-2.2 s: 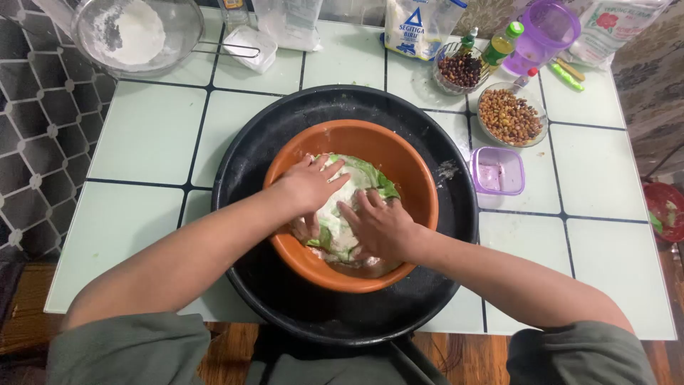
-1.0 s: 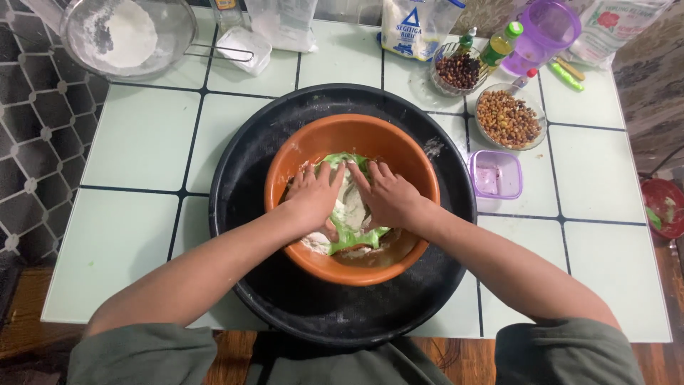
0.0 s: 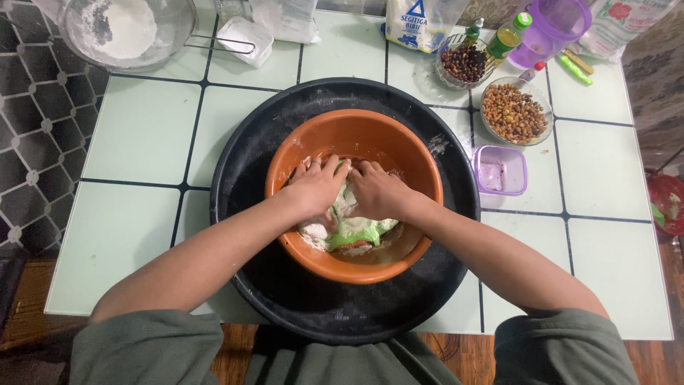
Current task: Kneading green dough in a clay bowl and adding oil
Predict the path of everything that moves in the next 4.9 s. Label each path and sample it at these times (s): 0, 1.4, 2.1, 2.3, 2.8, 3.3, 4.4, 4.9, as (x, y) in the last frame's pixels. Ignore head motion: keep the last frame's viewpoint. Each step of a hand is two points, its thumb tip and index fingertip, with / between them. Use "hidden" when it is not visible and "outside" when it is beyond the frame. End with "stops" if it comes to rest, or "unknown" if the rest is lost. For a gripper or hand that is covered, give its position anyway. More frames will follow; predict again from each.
green dough: (346, 212) (355, 191) (357, 194) (356, 199) (360, 186) (363, 202) (365, 200) (358, 212)
left hand: (326, 226)/(347, 166) (347, 181)/(340, 156) (326, 221)/(348, 171) (341, 212)/(341, 173) (381, 174)/(365, 147) (360, 213)/(358, 160) (325, 215)/(336, 175) (337, 219)/(338, 194)
right hand: (340, 217)/(353, 176) (367, 190)/(363, 162) (387, 223)/(377, 170) (368, 200)/(374, 175) (352, 201)/(369, 166) (379, 228)/(376, 190) (388, 192)/(360, 168) (381, 214)/(354, 185)

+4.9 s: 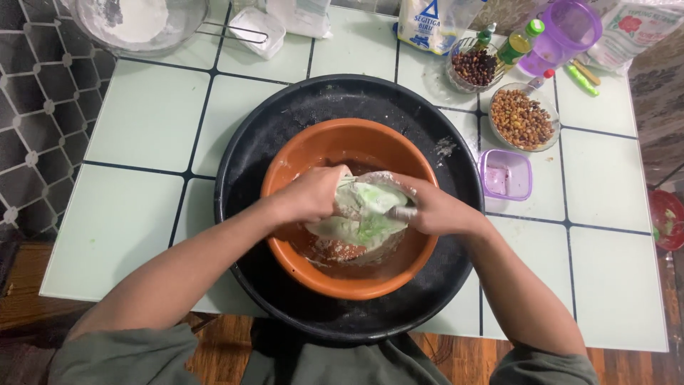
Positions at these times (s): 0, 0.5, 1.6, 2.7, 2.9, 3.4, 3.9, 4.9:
green dough: (366, 209) (358, 200) (354, 202) (346, 203) (344, 199) (344, 186) (371, 189) (364, 184)
left hand: (344, 215)/(345, 190) (347, 204)/(349, 181) (317, 213)/(318, 206) (327, 251)/(346, 208) (333, 242)/(347, 199) (353, 184)/(344, 170) (323, 170)/(323, 166) (378, 163)/(369, 127)
right hand: (390, 211)/(364, 181) (366, 198)/(363, 168) (395, 209)/(368, 191) (365, 228)/(357, 200) (372, 194)/(359, 179) (374, 205)/(365, 145) (413, 175)/(403, 152) (383, 157)/(385, 139)

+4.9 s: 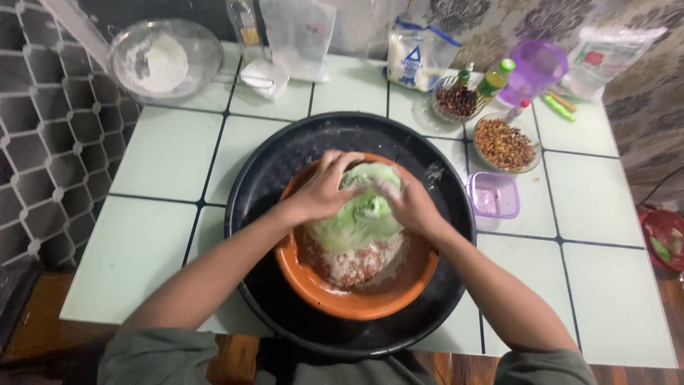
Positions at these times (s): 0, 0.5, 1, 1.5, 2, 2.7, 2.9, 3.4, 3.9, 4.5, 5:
green dough: (359, 206) (353, 171) (353, 167) (359, 165) (371, 168) (364, 149) (369, 138) (354, 195) (354, 203) (370, 171) (364, 175)
orange clay bowl: (357, 234) (361, 189) stops
left hand: (371, 186)/(362, 156) (349, 173)/(343, 148) (378, 144)/(361, 135) (349, 127)/(341, 115) (389, 154)/(382, 125) (361, 103)/(336, 122) (359, 96)/(327, 111) (345, 180)/(343, 169) (356, 196)/(342, 176) (377, 135)/(361, 124) (341, 114)/(336, 119)
right hand: (375, 182)/(377, 166) (375, 145)/(379, 133) (369, 132)/(372, 123) (373, 155)/(381, 143) (370, 127)/(374, 130) (390, 125)/(394, 127) (397, 122)/(402, 119) (364, 188)/(370, 164) (367, 195)/(362, 166) (369, 126)/(372, 138) (370, 157)/(376, 157)

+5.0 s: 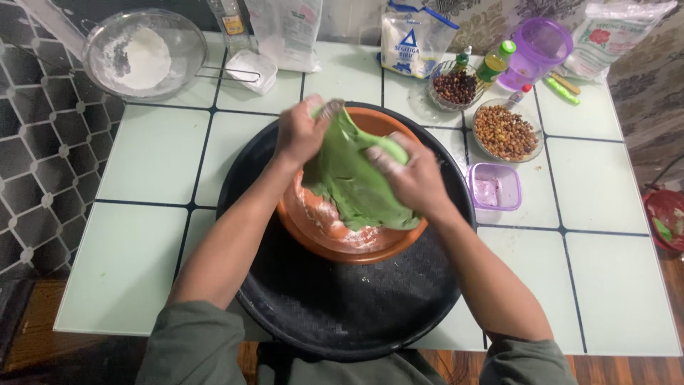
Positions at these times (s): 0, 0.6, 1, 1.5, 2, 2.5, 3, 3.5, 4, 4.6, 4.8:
green dough: (358, 173) (362, 169) (354, 164) (369, 157) (355, 188) (356, 170) (347, 169) (369, 199) (330, 176) (327, 193) (351, 197)
left hand: (331, 109)/(327, 114) (387, 132)/(369, 127) (339, 97)/(339, 120) (380, 148)/(363, 115) (337, 221)/(360, 168) (344, 170)/(344, 155) (312, 135)/(307, 116) (305, 130)/(304, 121) (298, 141)/(295, 127) (309, 142)/(309, 129) (311, 143)/(310, 131)
right hand: (363, 155)/(370, 155) (401, 110)/(391, 111) (370, 112)/(378, 113) (350, 87)/(352, 116) (383, 214)/(372, 167) (386, 176)/(387, 162) (366, 211)/(327, 174) (361, 195)/(374, 174) (330, 187)/(327, 150) (330, 184)/(311, 171) (337, 178)/(352, 166)

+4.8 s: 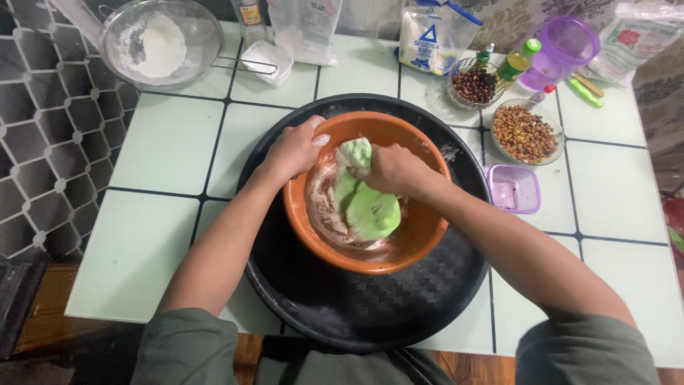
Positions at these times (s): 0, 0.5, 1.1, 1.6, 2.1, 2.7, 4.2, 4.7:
green dough: (366, 195) (345, 188) (383, 204) (344, 227) (370, 179) (353, 202) (395, 218) (358, 236)
right hand: (352, 175)/(367, 163) (339, 223)/(319, 202) (394, 203)/(380, 196) (346, 248)/(316, 241) (342, 196)/(325, 169) (371, 224)/(321, 205) (394, 184)/(394, 184) (359, 256)/(331, 248)

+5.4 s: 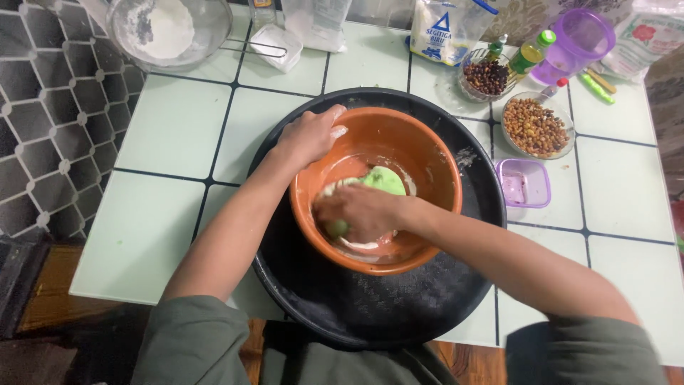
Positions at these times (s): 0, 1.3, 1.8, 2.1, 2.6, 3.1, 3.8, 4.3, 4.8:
green dough: (369, 196) (378, 169) (404, 171) (399, 171) (384, 150) (418, 173) (412, 168) (389, 162) (391, 162)
left hand: (340, 131)/(341, 114) (387, 145)/(378, 141) (423, 174)/(407, 108) (411, 142)/(390, 126) (386, 87)/(386, 100) (431, 181)/(422, 113) (381, 138)/(382, 93) (400, 111)/(400, 124) (393, 75)/(385, 78)
right hand: (341, 235)/(315, 223) (376, 152)/(386, 119) (399, 121)/(396, 145) (422, 112)/(412, 112) (393, 187)/(395, 158) (423, 161)/(414, 123) (436, 131)/(429, 127) (408, 137)/(404, 117) (410, 114)/(395, 105)

